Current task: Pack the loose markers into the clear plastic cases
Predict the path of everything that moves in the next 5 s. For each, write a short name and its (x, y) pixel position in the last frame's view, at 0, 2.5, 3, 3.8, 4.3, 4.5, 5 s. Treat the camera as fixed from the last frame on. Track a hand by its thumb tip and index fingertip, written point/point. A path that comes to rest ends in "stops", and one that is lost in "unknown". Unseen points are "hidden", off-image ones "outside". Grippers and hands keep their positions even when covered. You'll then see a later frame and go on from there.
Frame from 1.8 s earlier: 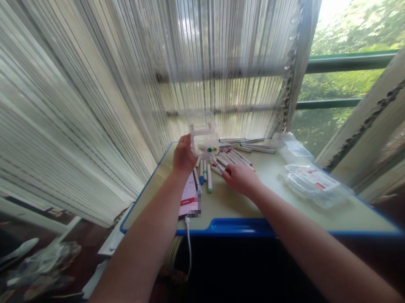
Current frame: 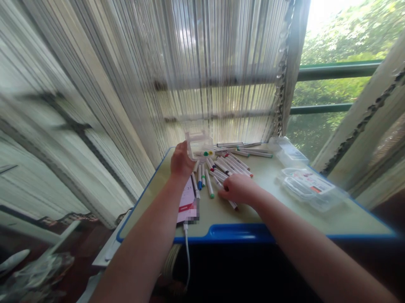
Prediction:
small clear plastic marker case: (200, 145) (210, 154) (216, 155) (198, 148) (196, 146) (191, 147) (186, 144)
white marker with gray end: hidden hidden (226, 164) (197, 155) (193, 152) (191, 155) (186, 152)
left hand: (194, 153)/(191, 146) (204, 160)/(204, 154) (208, 162)/(209, 153) (193, 153)/(192, 147) (188, 154)/(187, 145) (185, 154)/(184, 146) (184, 153)/(182, 147)

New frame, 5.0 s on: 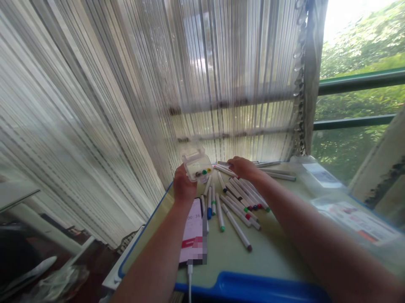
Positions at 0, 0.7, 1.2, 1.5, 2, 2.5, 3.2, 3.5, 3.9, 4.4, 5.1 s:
small clear plastic marker case: (197, 165) (199, 167) (203, 170) (203, 169) (207, 173) (203, 169) (200, 167) (201, 167) (201, 167) (203, 172) (195, 166)
white marker with gray end: (197, 173) (198, 175) (201, 177) (202, 176) (204, 181) (202, 177) (199, 175) (201, 175) (201, 175) (201, 179) (195, 175)
white marker with pink end: hidden hidden hidden hidden hidden (227, 168) (225, 151) (233, 154) (229, 150) (236, 137) (212, 165)
right hand: (231, 168)/(228, 167) (230, 174)/(229, 175) (232, 176)/(235, 176) (232, 176)/(235, 176) (232, 177)/(235, 176) (229, 173)/(231, 176) (228, 161)/(225, 160) (228, 168)/(226, 165) (228, 163)/(223, 162) (219, 150)/(220, 149) (199, 178)/(202, 174)

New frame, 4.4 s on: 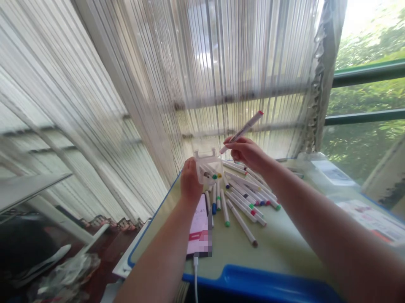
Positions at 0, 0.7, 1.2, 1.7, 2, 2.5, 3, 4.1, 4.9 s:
small clear plastic marker case: (208, 167) (200, 162) (199, 162) (199, 160) (199, 159) (201, 161) (204, 162) hidden (209, 166)
white marker with pink end: (242, 131) (218, 160) (215, 162) (210, 171) (210, 171) (206, 170) (205, 172) hidden (209, 175)
right hand: (225, 145)/(225, 144) (205, 172)/(208, 169) (206, 171)/(207, 165) (206, 178)/(206, 173) (206, 176)/(203, 171) (214, 163)/(213, 164) (237, 148)/(235, 148) (242, 171)/(239, 169) (239, 173)/(241, 175)

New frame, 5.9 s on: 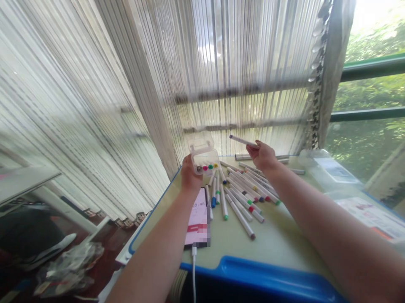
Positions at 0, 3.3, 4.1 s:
white marker with purple end: (244, 141) (218, 161) (216, 163)
right hand: (254, 144)/(257, 140) (214, 164)/(224, 162) (217, 167)/(213, 165)

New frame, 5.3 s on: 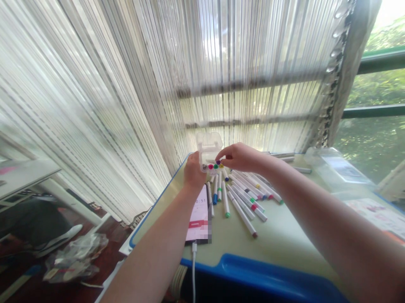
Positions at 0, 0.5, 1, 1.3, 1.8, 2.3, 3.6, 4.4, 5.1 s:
small clear plastic marker case: (210, 157) (212, 157) (214, 156) (216, 158) (216, 159) (214, 159) (202, 152) (205, 152) (201, 151)
white marker with gray end: (205, 167) (205, 167) (206, 165) (209, 166) (207, 167) (206, 167) (202, 165) (220, 137) hidden
left hand: (205, 163)/(205, 158) (204, 163)/(206, 157) (207, 164)/(208, 157) (209, 166)/(209, 158) (208, 165)/(210, 158) (205, 162)/(206, 147) (201, 162)/(200, 153) stops
right hand: (225, 162)/(216, 163) (235, 151)/(228, 154) (262, 154)/(259, 152) (258, 157)/(259, 153) (258, 160)/(258, 159) unknown

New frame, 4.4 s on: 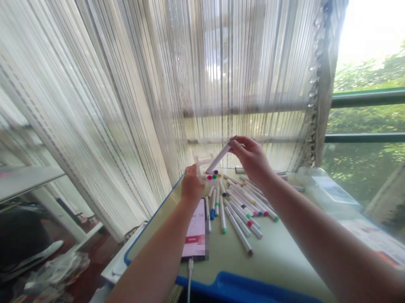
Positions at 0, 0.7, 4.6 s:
white marker with gray end: (220, 156) hidden (205, 176)
white marker with pink end: (209, 178) (203, 179) (201, 179)
white marker with black end: (244, 171) (244, 171) (225, 144)
right hand: (230, 142)/(230, 143) (207, 180)/(205, 178) (225, 142)/(228, 141)

